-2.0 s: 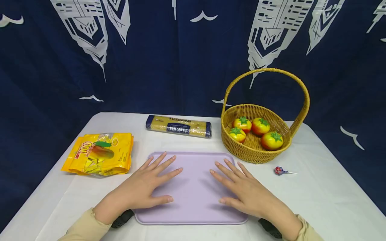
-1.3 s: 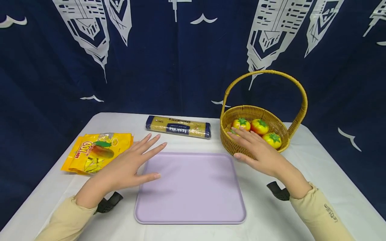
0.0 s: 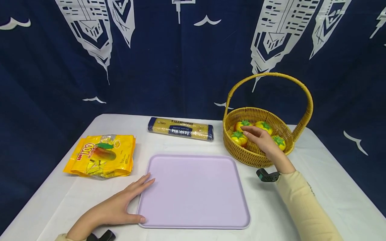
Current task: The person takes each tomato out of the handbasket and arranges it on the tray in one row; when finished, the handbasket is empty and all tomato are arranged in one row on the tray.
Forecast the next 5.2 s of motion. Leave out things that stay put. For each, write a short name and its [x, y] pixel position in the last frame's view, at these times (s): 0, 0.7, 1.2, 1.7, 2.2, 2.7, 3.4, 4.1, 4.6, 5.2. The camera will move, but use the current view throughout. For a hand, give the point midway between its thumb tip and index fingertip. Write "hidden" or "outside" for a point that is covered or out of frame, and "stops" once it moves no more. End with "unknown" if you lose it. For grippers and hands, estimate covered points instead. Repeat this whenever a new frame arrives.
yellow-red tomato: [239, 139] [240, 139] [237, 130] [180, 148] [161, 159] [158, 160] [156, 164] stops
right hand: [248, 129] [241, 138] [240, 128] [183, 145] [161, 157] [161, 159] [160, 162] [197, 127] [246, 105] [251, 115]

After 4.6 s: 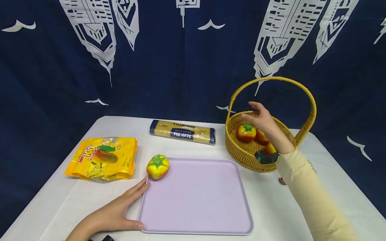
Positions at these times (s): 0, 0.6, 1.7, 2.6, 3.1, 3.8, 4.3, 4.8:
yellow-red tomato: [246, 133] [246, 133] [241, 133] [241, 128] [231, 124] [187, 161] [182, 165] [182, 166]
right hand: [250, 109] [253, 118] [247, 128] [246, 125] [237, 122] [192, 157] [187, 161] [187, 160]

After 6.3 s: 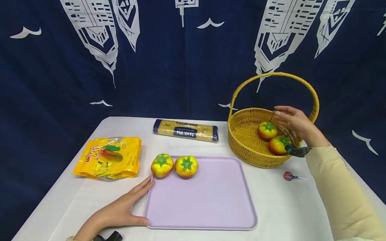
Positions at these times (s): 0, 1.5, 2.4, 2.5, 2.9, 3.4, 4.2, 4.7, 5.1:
yellow-red tomato: [268, 131] [268, 131] [265, 131] [265, 131] [264, 131] [259, 130] [258, 125] [257, 116] [226, 143]
right hand: [278, 110] [273, 125] [271, 127] [271, 127] [269, 127] [265, 126] [263, 121] [264, 115] [234, 142]

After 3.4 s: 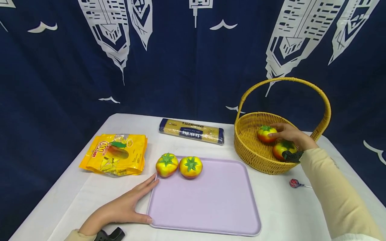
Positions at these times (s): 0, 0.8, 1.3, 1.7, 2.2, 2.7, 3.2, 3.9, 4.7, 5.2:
yellow-red tomato: [267, 135] [266, 130] [266, 120] [233, 146] [218, 165] [215, 165] stops
right hand: [273, 130] [271, 126] [273, 119] [241, 145] [224, 164] [222, 164] [222, 165] [252, 140] [302, 131] [298, 134]

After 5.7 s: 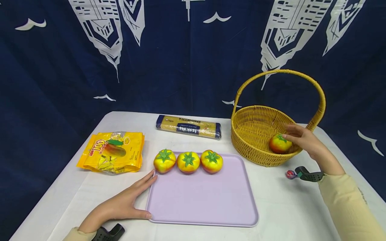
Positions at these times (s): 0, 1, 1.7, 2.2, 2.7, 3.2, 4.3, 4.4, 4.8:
yellow-red tomato: [280, 143] [279, 143] [276, 144] [276, 143] [274, 143] [273, 139] [240, 164] [239, 164] [235, 162]
right hand: [287, 130] [281, 136] [275, 138] [276, 138] [273, 138] [272, 133] [242, 160] [241, 161] [237, 159]

